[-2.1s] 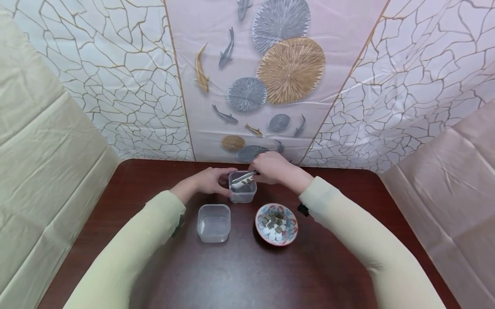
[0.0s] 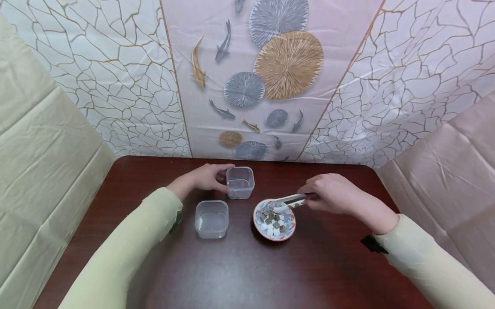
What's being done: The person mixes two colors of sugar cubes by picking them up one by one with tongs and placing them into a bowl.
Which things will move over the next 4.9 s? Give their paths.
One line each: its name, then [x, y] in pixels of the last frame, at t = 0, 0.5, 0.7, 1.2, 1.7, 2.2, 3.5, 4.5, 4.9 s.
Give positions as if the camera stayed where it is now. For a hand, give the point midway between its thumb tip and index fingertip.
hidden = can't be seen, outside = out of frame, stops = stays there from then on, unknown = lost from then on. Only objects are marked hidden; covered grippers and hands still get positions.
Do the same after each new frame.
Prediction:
white-tipped metal tongs: [294, 200] [267, 177] [260, 174] [244, 179] [242, 178] stops
right hand: [309, 198] [282, 175] [274, 172] [258, 176] [254, 175] stops

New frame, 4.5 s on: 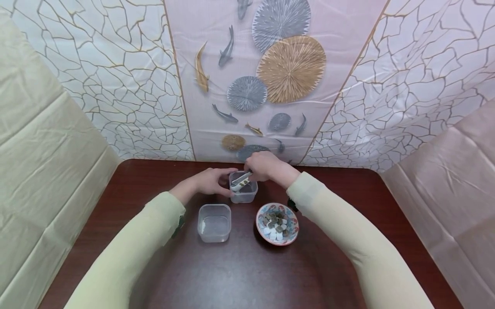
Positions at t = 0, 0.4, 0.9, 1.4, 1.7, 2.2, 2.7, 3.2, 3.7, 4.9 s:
white-tipped metal tongs: [243, 179] [244, 179] [252, 176] [267, 184] [278, 194] [286, 211] [282, 197] [264, 180] [255, 181] [242, 183]
right hand: [254, 177] [255, 176] [265, 173] [282, 180] [294, 190] [300, 207] [295, 195] [277, 177] [269, 179] [256, 181]

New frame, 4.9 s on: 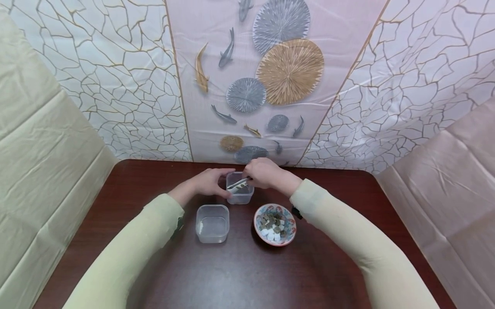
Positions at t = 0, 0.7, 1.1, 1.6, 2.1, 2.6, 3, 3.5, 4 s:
white-tipped metal tongs: [240, 184] [251, 180] [266, 185] [284, 205] [286, 213] [271, 184] [259, 178] [248, 184] [243, 186]
right hand: [254, 182] [264, 178] [281, 182] [299, 201] [301, 208] [284, 181] [269, 174] [262, 180] [256, 181]

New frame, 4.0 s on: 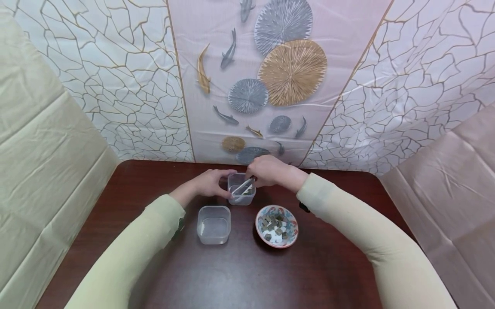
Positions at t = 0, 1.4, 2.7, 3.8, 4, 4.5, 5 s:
white-tipped metal tongs: [244, 187] [247, 180] [295, 212] [296, 193] [299, 191] [305, 191] [303, 198]
left hand: [240, 184] [240, 183] [241, 183] [233, 176] [229, 173] [211, 178] [191, 197]
right hand: [258, 182] [258, 178] [308, 210] [308, 192] [312, 190] [318, 192] [314, 198]

